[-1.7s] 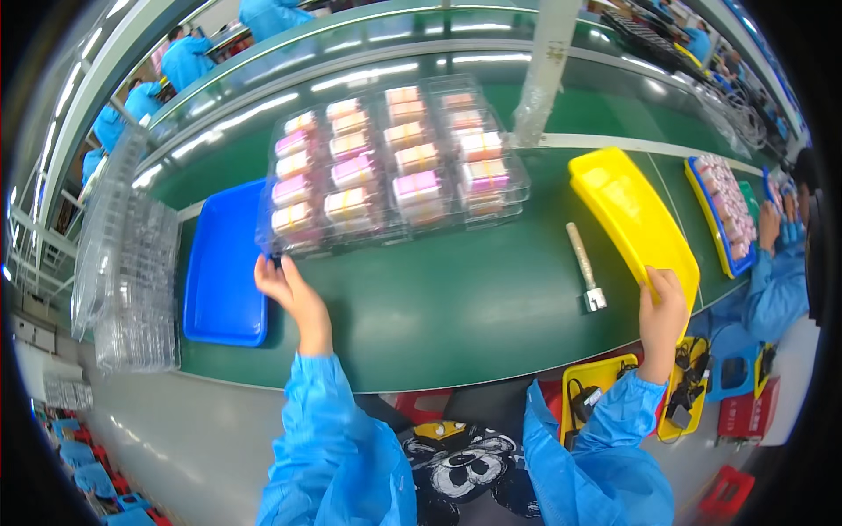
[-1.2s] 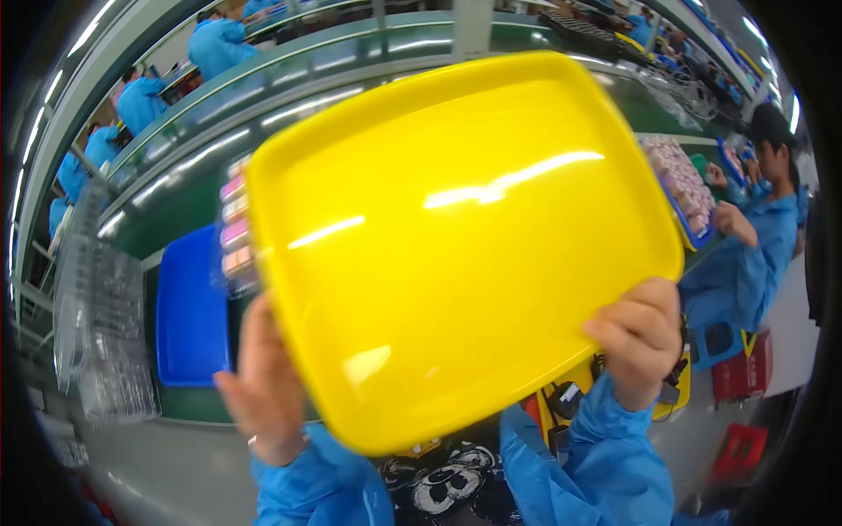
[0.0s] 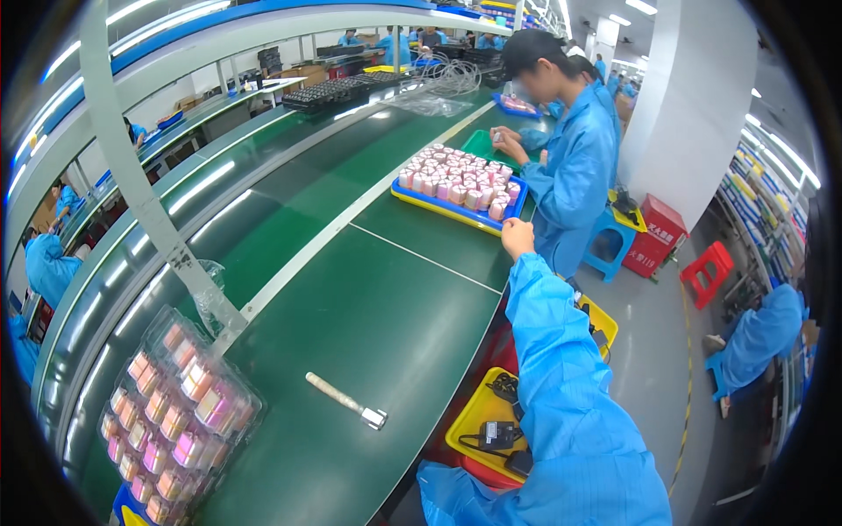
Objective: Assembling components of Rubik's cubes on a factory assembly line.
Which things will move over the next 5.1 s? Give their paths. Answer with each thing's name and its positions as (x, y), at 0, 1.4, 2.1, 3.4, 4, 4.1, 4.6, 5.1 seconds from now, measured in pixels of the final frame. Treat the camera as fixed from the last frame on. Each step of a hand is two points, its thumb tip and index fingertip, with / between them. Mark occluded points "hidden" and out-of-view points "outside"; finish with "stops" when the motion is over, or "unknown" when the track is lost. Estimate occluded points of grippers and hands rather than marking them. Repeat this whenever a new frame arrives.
yellow plastic tray: (133, 518) outside hidden outside stops
blue tray of cube piece bundles: (460, 185) (465, 182) (462, 185) (356, 306) (344, 324) stops
metal tool with pale handle: (346, 401) (346, 401) (346, 401) (346, 401) (329, 386) (326, 385) (430, 347) (297, 496)
right hand: (504, 223)/(503, 225) (515, 197)/(513, 190) (532, 227)/(525, 217) (419, 366)/(415, 365) (357, 421)/(330, 385) (355, 420)/(328, 385) (403, 366)/(395, 361) (295, 481)/(291, 472)

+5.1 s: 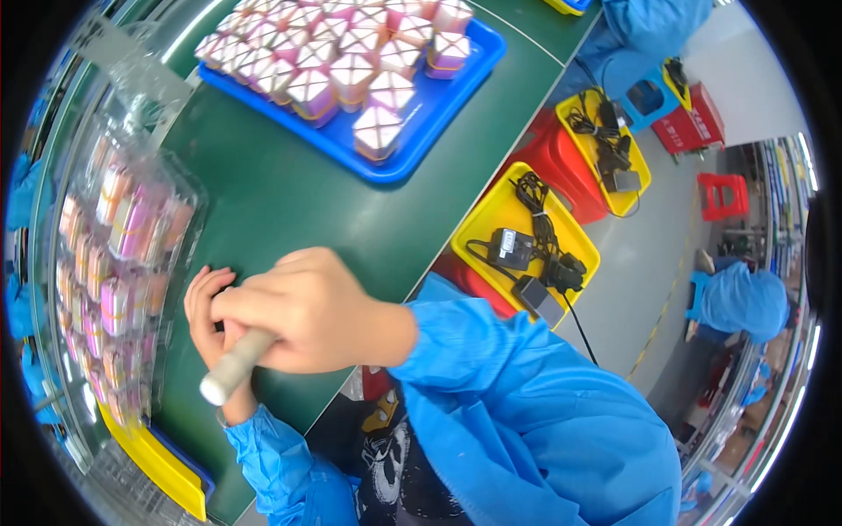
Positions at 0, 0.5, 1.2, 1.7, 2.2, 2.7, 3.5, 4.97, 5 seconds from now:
metal tool with pale handle: (242, 362) (268, 336) (334, 267) (455, 90) (448, 68) (208, 360) (201, 400) (217, 380) (218, 380)
rubber-banded bundle of cube pieces: hidden hidden hidden hidden (386, 103) (227, 384) (261, 359) (254, 375) (254, 375)
left hand: (232, 294)/(229, 280) (251, 296)/(241, 279) (267, 281)/(256, 276) (265, 362)/(258, 357) (279, 416)/(269, 412) (275, 344)/(226, 336) (292, 343)/(255, 330) (288, 352)/(246, 337) (287, 352)/(246, 338)
right hand: (241, 329)/(231, 316) (239, 308)/(236, 299) (293, 258)/(281, 257) (386, 128)/(394, 97) (392, 104)/(399, 51) (216, 371)/(194, 344) (200, 415)/(219, 401) (199, 394)/(233, 383) (199, 394)/(233, 383)

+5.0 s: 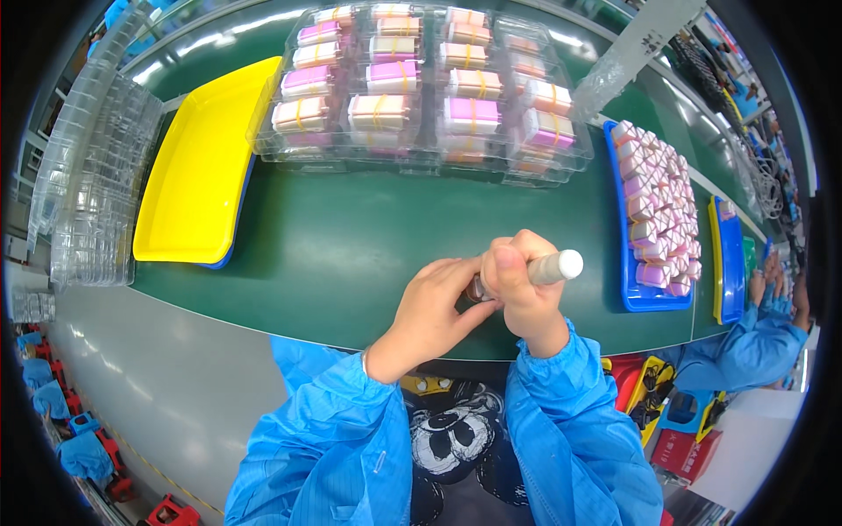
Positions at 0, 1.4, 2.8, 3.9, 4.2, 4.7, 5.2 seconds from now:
metal tool with pale handle: (533, 274) (673, 264) (692, 253) (667, 237) (643, 209) (650, 215) (548, 246)
rubber-banded bundle of cube pieces: (479, 288) (458, 267) (274, 213) stops
rubber-banded bundle of cube pieces: hidden hidden hidden (527, 268) (527, 268) (510, 261) (499, 239)
left hand: (496, 304)/(490, 264) (442, 255)/(464, 241) (279, 219)/(252, 200) (491, 287)/(491, 221) (518, 290)/(523, 250) (506, 277)/(506, 243) (497, 258)/(493, 223)
right hand: (482, 251)/(508, 282) (660, 256)/(670, 238) (664, 238)/(685, 220) (651, 232)/(667, 217) (627, 211)/(650, 202) (635, 221)/(645, 199) (537, 252)/(549, 219)

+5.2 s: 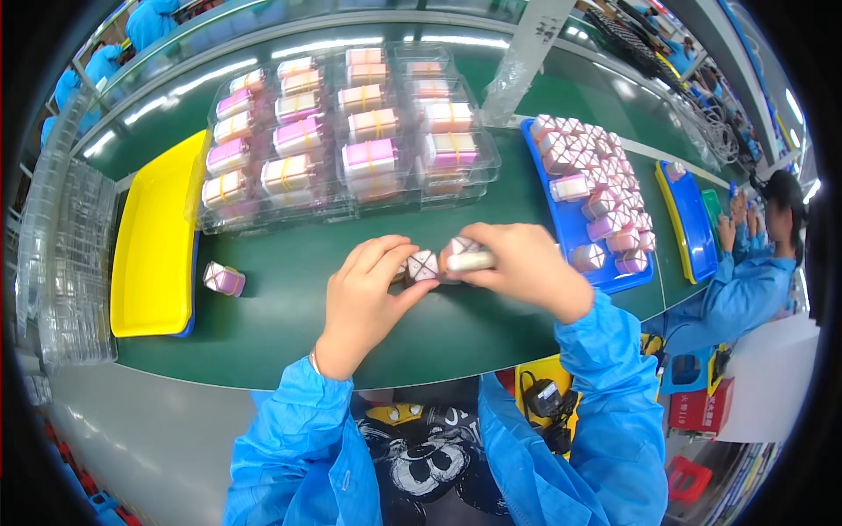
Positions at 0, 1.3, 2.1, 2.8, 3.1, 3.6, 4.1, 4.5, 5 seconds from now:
metal tool with pale handle: (474, 262) (579, 174) (621, 174) (590, 202) (503, 311) (459, 341) (465, 358) (448, 349) (453, 359)
rubber-banded bundle of cube pieces: hidden hidden hidden (407, 345) (425, 348) stops
rubber-banded bundle of cube pieces: (421, 267) hidden hidden (377, 264) stops
rubber-banded bundle of cube pieces: hidden hidden (600, 164) (479, 225) stops
rubber-banded bundle of cube pieces: hidden hidden (604, 190) (463, 270) stops
left hand: (427, 284)/(413, 252) (500, 245)/(499, 219) (554, 196)/(579, 149) (427, 359)/(403, 321) (433, 358)/(419, 322) (440, 357)/(422, 319) (438, 358)/(428, 330) stops
right hand: (463, 270)/(470, 235) (569, 206)/(569, 161) (593, 200)/(596, 147) (554, 217)/(548, 189) (527, 277)/(500, 318) (445, 358)/(465, 356) (431, 402)/(461, 375) (438, 374)/(447, 360) (464, 391)/(475, 371)

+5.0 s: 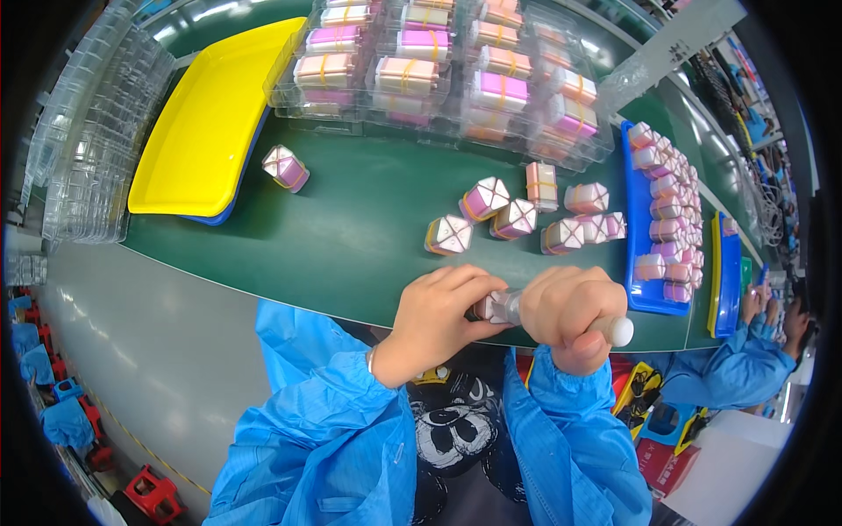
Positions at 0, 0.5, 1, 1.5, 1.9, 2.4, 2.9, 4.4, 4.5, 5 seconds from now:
metal tool with pale handle: (559, 318) (554, 315) (551, 320) (548, 315) (546, 313) (583, 288) (543, 293) (577, 279) (554, 281) (530, 288)
rubber-banded bundle of cube pieces: (485, 308) (485, 307) (485, 308) (485, 308) (485, 308) (465, 319) (464, 300) (319, 212) stops
rubber-banded bundle of cube pieces: (449, 235) (449, 235) (449, 235) (449, 235) (449, 235) (449, 235) (449, 235) (463, 285) (463, 284) (459, 292)
left hand: (493, 323)/(498, 289) (497, 321)/(499, 290) (491, 324)/(498, 289) (496, 320)/(497, 288) (497, 322)/(497, 287) (393, 263)/(490, 303) (456, 327)/(449, 275) (478, 296)/(460, 249) (482, 296)/(460, 243) (488, 300)/(478, 266)
right hand: (576, 354)/(566, 339) (545, 324)/(550, 331) (512, 318)/(533, 333) (510, 309)/(525, 326) (511, 302)/(528, 318) (556, 269)/(536, 268) (496, 302)/(477, 261) (626, 258)/(588, 281) (579, 269)/(550, 291) (498, 307)/(524, 312)

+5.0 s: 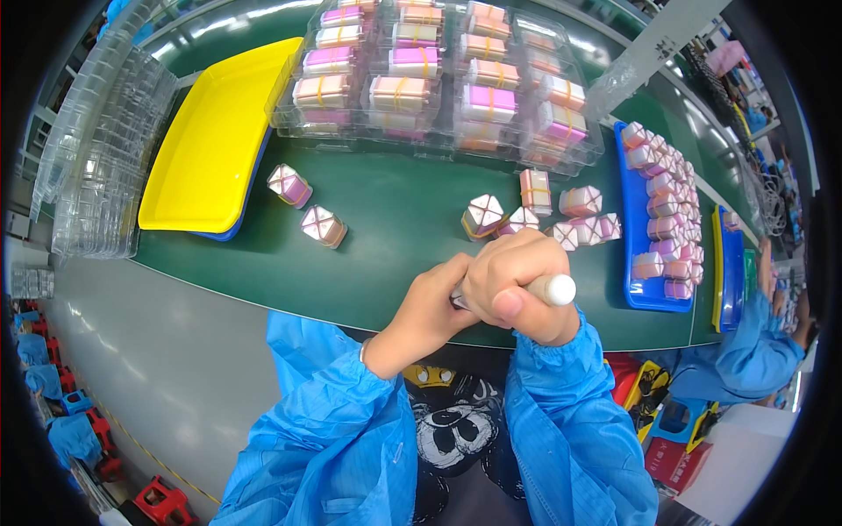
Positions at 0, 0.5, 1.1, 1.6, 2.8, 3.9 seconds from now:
metal tool with pale handle: (520, 292) (515, 293) (506, 289) (558, 278) (493, 285) (525, 308)
rubber-banded bundle of cube pieces: (459, 299) (459, 299) (456, 304) (468, 292) (380, 223) (380, 222)
rubber-banded bundle of cube pieces: (483, 216) (483, 216) (483, 216) (483, 216) (468, 284) (473, 308)
left hand: (488, 305)/(477, 273) (489, 307)/(477, 276) (487, 306)/(480, 276) (490, 301)/(475, 262) (406, 244)/(365, 207) (485, 321)/(485, 282)
right hand: (489, 310)/(517, 314) (482, 303)/(516, 309) (459, 291)/(495, 302) (593, 287)/(569, 303) (475, 302)/(466, 240) (480, 306)/(499, 320)

